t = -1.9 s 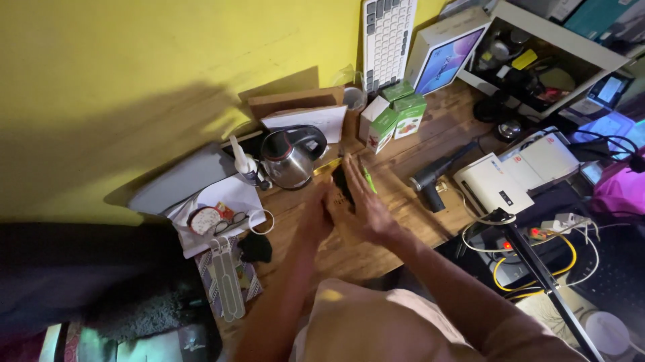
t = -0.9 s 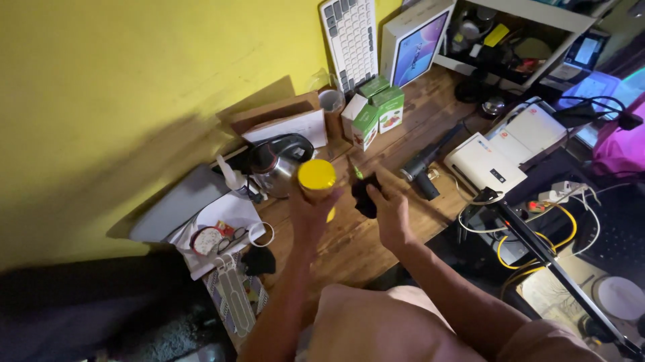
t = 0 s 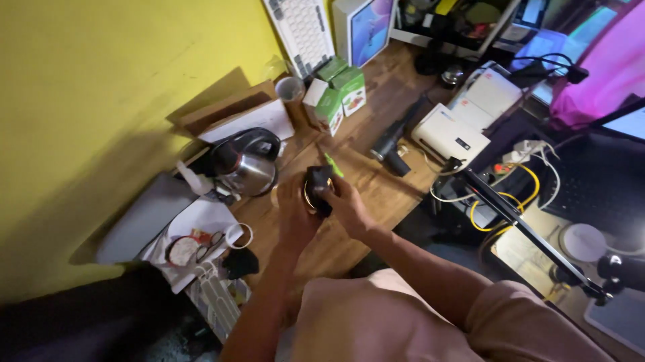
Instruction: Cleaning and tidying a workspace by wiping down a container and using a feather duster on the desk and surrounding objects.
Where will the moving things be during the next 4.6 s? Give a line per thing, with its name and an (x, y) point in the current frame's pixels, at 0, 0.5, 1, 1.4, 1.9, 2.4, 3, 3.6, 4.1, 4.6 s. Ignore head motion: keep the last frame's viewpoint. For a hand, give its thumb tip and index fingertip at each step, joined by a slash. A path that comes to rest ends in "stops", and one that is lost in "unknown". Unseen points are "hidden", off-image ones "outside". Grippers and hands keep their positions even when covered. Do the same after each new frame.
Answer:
yellow cylindrical container: (306, 194) (316, 187) (309, 187) (304, 193) (303, 196) (301, 194) (298, 190) (284, 211) (275, 232) (269, 235)
black wiping cloth: (319, 189) (326, 178) (329, 177) (322, 182) (322, 179) (322, 182) (328, 165) (308, 191) (330, 193) hidden
left hand: (329, 199)/(315, 175) (333, 200)/(311, 168) (333, 196)/(309, 167) (332, 199)/(312, 169) (327, 204)/(304, 173) (323, 207)/(302, 175) (320, 198)/(297, 170) (316, 194)/(306, 177) (304, 202)/(281, 190) (269, 206)/(276, 191)
right hand: (319, 195)/(322, 170) (327, 180)/(323, 172) (330, 182)/(326, 174) (322, 188)/(324, 181) (323, 187)/(321, 175) (323, 182)/(318, 179) (331, 176)/(328, 167) (304, 215)/(309, 176) (331, 192)/(324, 184) (312, 221)/(310, 211)

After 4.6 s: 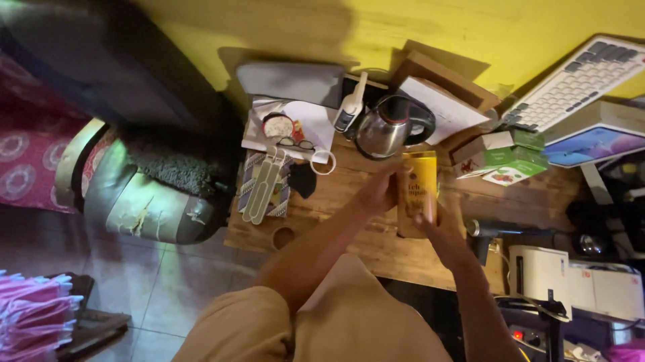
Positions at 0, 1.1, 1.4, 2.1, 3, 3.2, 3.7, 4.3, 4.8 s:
yellow cylindrical container: (418, 193) (427, 192) (419, 186) (435, 142) (461, 135) (466, 120) stops
black wiping cloth: hidden (460, 190) (451, 175) (459, 129) (488, 132) (479, 137) (376, 144) (315, 125) (362, 119)
left hand: (408, 169)/(421, 166) (445, 210)/(445, 178) (444, 206)/(446, 175) (362, 185)/(356, 184) (328, 198)/(336, 198) (332, 196)/(332, 198) (321, 154)/(323, 162) (229, 130)/(244, 133) (163, 153)/(188, 152)
right hand: (418, 214)/(416, 204) (442, 192)/(475, 176) (429, 195)/(465, 167) (437, 146)/(474, 123) (459, 135)/(493, 122) (468, 135)/(495, 131) (383, 136)/(385, 124) (307, 102)/(315, 90) (245, 87)/(252, 90)

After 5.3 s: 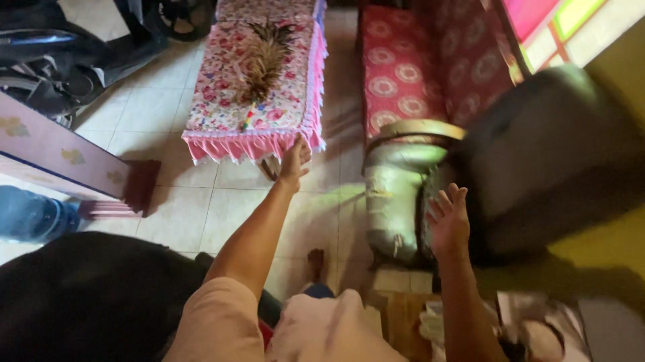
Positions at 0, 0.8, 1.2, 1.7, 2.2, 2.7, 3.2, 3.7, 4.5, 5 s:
brown feather duster: (263, 70) (234, 72) (208, 70) (385, 111) outside outside outside outside outside outside
left hand: (297, 137)/(308, 145) (233, 138)/(220, 130) (232, 140)/(229, 141) (360, 209)/(363, 212) (449, 250)/(431, 257) outside outside outside outside outside
right hand: (466, 194)/(454, 186) (378, 148)/(370, 148) (362, 135)/(354, 138) (372, 182)/(370, 183) (526, 303)/(514, 304) outside outside outside outside outside

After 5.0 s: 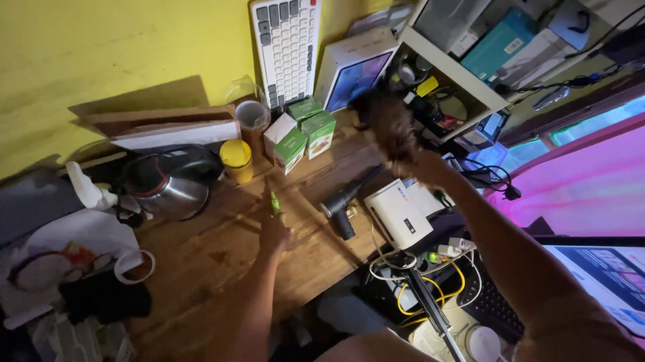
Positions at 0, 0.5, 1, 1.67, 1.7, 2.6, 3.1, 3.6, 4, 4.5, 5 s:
brown feather duster: (391, 131) (349, 171) (260, 241) (259, 351) (261, 340) outside (260, 347) (230, 301) (240, 304) (172, 293) (176, 271)
green-handled screwdriver: (274, 202) (273, 219) (201, 252) (177, 294) (179, 295) (230, 296) (206, 291) (116, 349) outside outside outside
left hand: (292, 226)/(282, 212) (278, 240)/(273, 243) (210, 266)/(203, 270) (204, 297)/(184, 292) (203, 299)/(188, 292) (244, 296)/(236, 289) (221, 292)/(213, 282) (155, 325)/(138, 323) (155, 327)/(140, 326) (183, 316)/(163, 306) (111, 325)/(86, 326)
right hand: (403, 175)/(399, 171) (377, 203)/(380, 202) (309, 270)/(307, 263) (322, 342)/(310, 324) (325, 337)/(312, 320) outside outside (296, 348)/(290, 328) (299, 343)/(299, 323) (267, 336)/(262, 315) (261, 331)/(260, 325)

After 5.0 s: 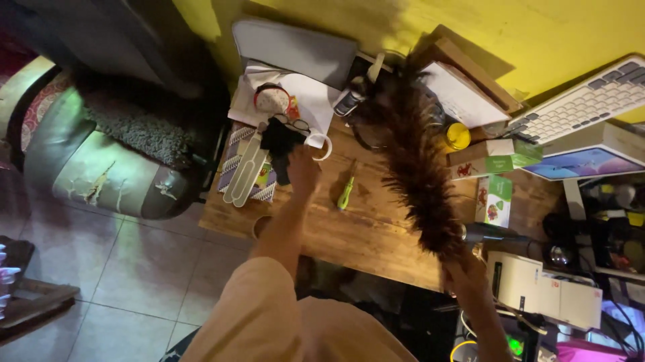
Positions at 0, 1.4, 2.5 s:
brown feather duster: (421, 171) (392, 174) (345, 126)
white tape ring: (319, 147) (273, 190) (288, 214)
left hand: (319, 162)/(309, 149) (280, 187)/(267, 180) (286, 212)/(280, 200)
right hand: (445, 259)/(440, 255) (448, 205)/(442, 199) (399, 166)/(394, 163)

